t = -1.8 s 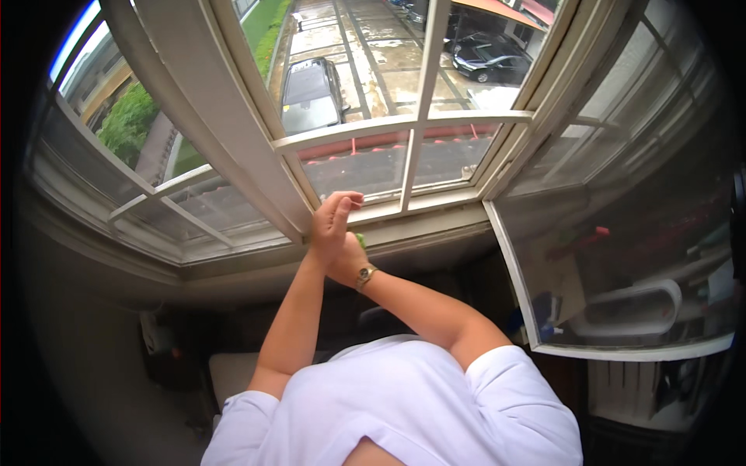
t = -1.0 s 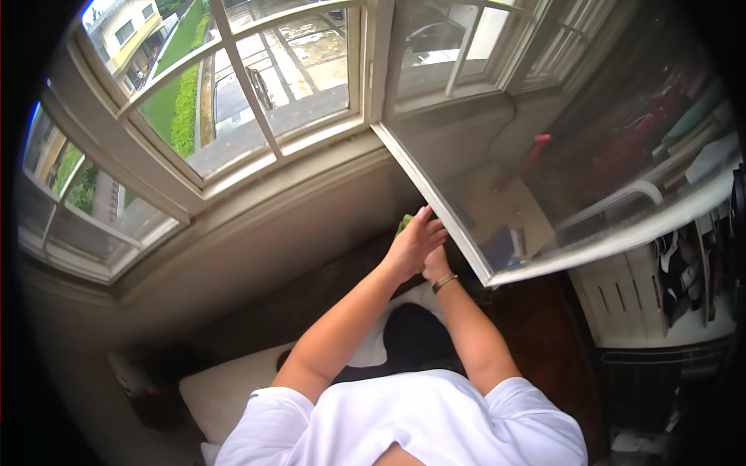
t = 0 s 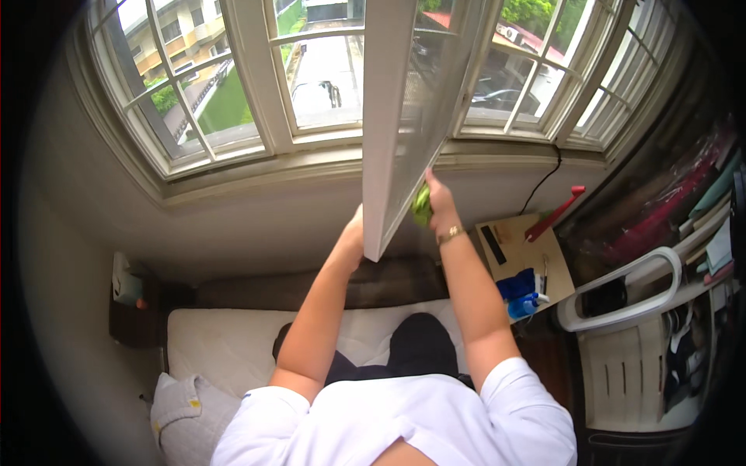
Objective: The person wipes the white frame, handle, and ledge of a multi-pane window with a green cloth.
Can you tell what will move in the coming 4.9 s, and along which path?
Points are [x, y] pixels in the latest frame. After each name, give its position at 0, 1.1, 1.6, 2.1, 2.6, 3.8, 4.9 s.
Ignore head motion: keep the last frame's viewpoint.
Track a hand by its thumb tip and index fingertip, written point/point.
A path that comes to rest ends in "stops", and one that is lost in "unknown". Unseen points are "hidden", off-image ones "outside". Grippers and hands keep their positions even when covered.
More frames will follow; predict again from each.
green cloth: [421, 204] [386, 200] [346, 212] [385, 168] [434, 151] [455, 164] [380, 155]
white-framed window screen: [414, 99] [378, 96] [370, 91] [365, 78] [366, 11] [381, 4] outside
left hand: [377, 203]/[390, 205] [290, 195]/[333, 165] [279, 192]/[317, 161] [330, 186]/[289, 175] [325, 148]/[276, 140] [311, 125]/[269, 115] [323, 131]/[284, 107]
right hand: [433, 163]/[417, 172] [379, 214]/[378, 207] [352, 219]/[353, 214] [383, 176]/[381, 167] [434, 151]/[437, 141] [453, 164]/[458, 154] [379, 157]/[379, 145]

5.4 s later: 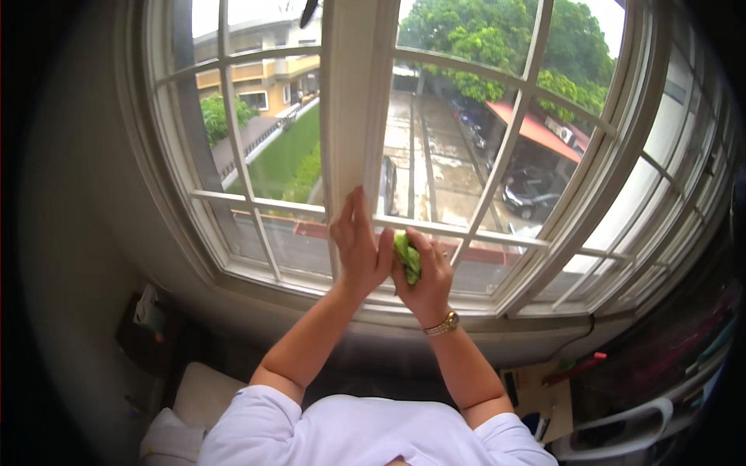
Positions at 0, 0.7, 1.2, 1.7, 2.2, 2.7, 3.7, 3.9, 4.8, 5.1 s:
green cloth: [407, 255] [364, 170] [432, 182] [423, 199] [441, 185] [365, 200] [372, 176] [373, 171] [375, 173] [398, 261]
white-framed window screen: [495, 146] [524, 88] [524, 85] [518, 95] [515, 94] [525, 88] [520, 93] [519, 88] [519, 94] [462, 230]
left hand: [389, 226]/[357, 189] outside outside outside outside outside outside outside outside [351, 33]/[334, 12]
right hand: [398, 253]/[411, 228] [358, 176]/[373, 134] [365, 178]/[371, 169] [351, 202]/[366, 190] [369, 183]/[374, 168] [363, 198]/[375, 169] [366, 164]/[393, 89] [367, 163]/[394, 87] [366, 160]/[393, 90] [396, 238]/[411, 223]

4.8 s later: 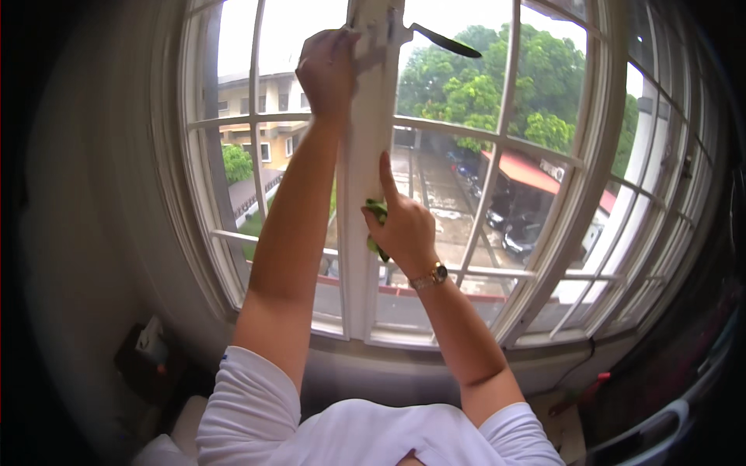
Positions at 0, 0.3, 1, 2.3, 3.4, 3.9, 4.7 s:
green cloth: [375, 221] [397, 296] [405, 356] [273, 325] [429, 381] [508, 360] [384, 356]
white-framed window screen: [492, 146] [451, 274] stops
left hand: [349, 36]/[345, 28] [354, 107]/[341, 89] [372, 352]/[371, 341] [275, 343]/[277, 328] [447, 353]/[453, 348] [448, 356]/[452, 343] [317, 368]/[309, 350]
right hand: [368, 211]/[388, 153] [395, 277]/[407, 263] [404, 352]/[413, 343] [276, 342]/[280, 328] [437, 362]/[443, 353] [509, 361]/[519, 354] [365, 357]/[386, 348]

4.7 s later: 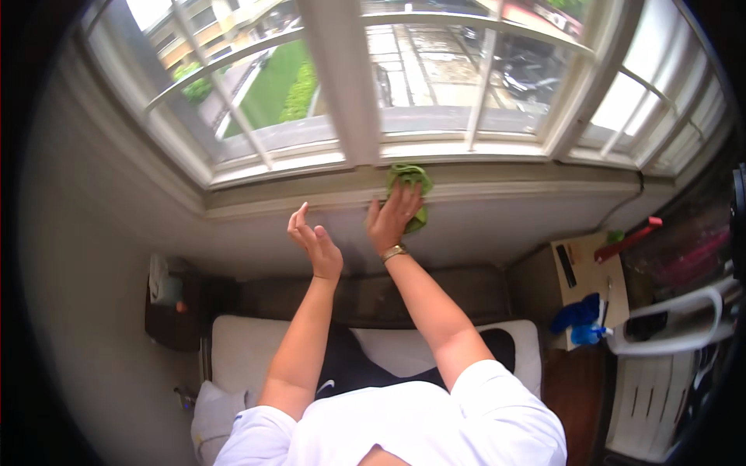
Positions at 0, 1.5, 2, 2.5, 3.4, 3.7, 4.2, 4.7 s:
green cloth: [409, 186] [476, 209] [468, 207] [238, 229] [332, 219] [456, 226] [476, 197] [582, 197]
left hand: [323, 224]/[307, 203] [441, 207]/[430, 198] [402, 208]/[406, 203] [230, 233]/[231, 228] [321, 218]/[321, 206] [432, 226]/[434, 214] [485, 212]/[474, 185] [584, 202]/[584, 186]
right hand: [383, 193]/[409, 176] [470, 220]/[461, 206] [491, 194]/[495, 192] [238, 217]/[235, 214] [338, 211]/[341, 200] [466, 227]/[477, 209] [493, 192]/[489, 189] [594, 192]/[596, 192]

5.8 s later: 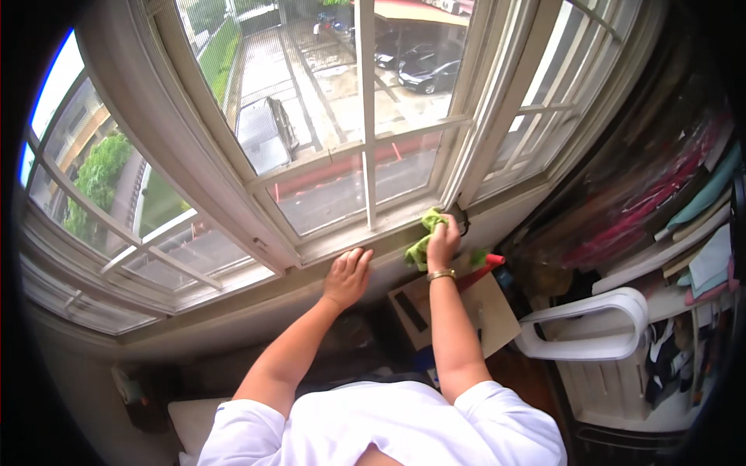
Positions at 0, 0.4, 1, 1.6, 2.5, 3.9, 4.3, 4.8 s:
green cloth: [425, 239] [436, 203] [517, 53] [594, 8] [589, 184] outside hidden hidden
white-framed window screen: [344, 105] [344, 105] [344, 105] outside outside outside hidden hidden
left hand: [370, 267]/[371, 247] [426, 234]/[430, 209] unknown
right hand: [440, 218]/[440, 211] [450, 166]/[463, 167] outside outside [604, 121]/[589, 120] outside unknown

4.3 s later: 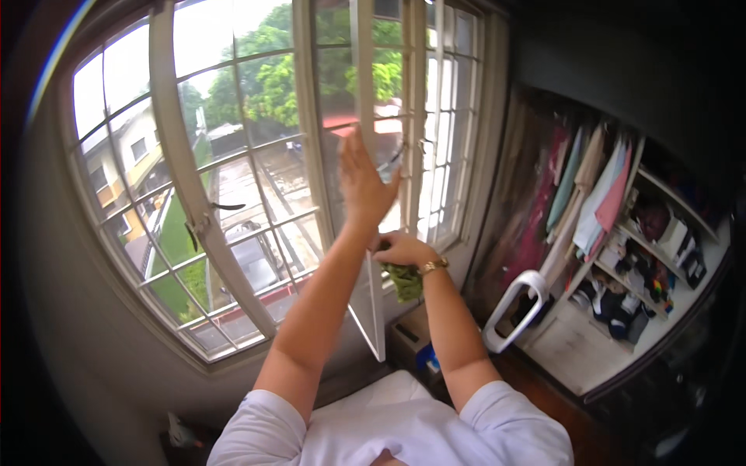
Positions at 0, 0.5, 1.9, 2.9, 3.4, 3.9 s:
green cloth: [404, 278] [440, 271] [360, 175] [392, 188] [407, 143] [425, 170]
white-framed window screen: [347, 151] [350, 185] [334, 152] [344, 138] stops
left hand: [395, 165]/[357, 126] [381, 165]/[360, 125] [394, 185]/[386, 154] [409, 200]/[378, 187] [388, 136]/[391, 134] [394, 147]/[390, 149]
right hand: [376, 255]/[374, 248] [423, 249]/[419, 237] [362, 171]/[366, 162] [406, 157]/[397, 158] [416, 127]/[409, 128] [433, 154]/[433, 149]

